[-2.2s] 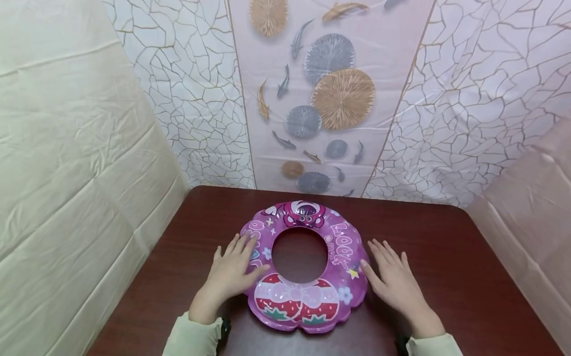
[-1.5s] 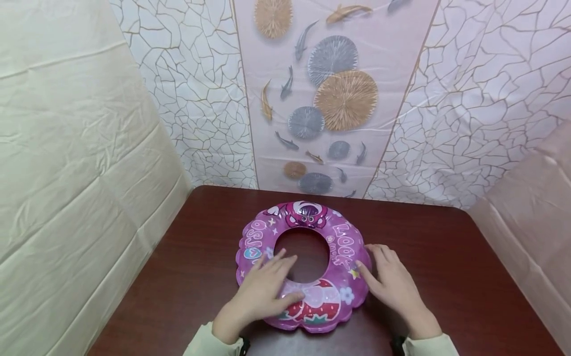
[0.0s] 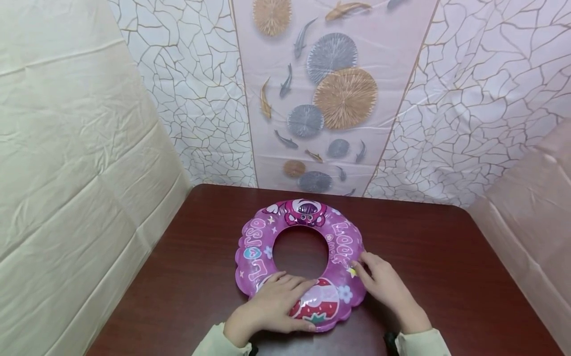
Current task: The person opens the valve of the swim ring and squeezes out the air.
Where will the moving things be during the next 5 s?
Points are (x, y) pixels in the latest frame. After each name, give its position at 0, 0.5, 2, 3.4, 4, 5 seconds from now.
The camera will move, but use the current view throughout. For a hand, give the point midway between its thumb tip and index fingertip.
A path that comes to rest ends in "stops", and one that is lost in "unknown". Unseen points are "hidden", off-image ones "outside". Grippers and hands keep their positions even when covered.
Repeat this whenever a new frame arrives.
left hand: (322, 301) (322, 301) (321, 301) (332, 307) (333, 310) unknown
right hand: (361, 265) (362, 264) (365, 262) (352, 257) stops

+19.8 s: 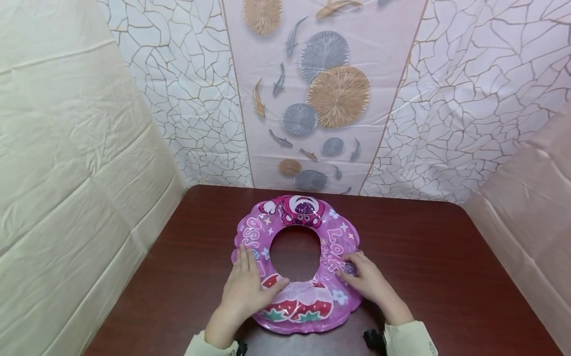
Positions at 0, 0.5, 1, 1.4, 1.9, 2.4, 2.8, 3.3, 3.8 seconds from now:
left hand: (274, 263) (288, 265) (291, 267) (291, 270) unknown

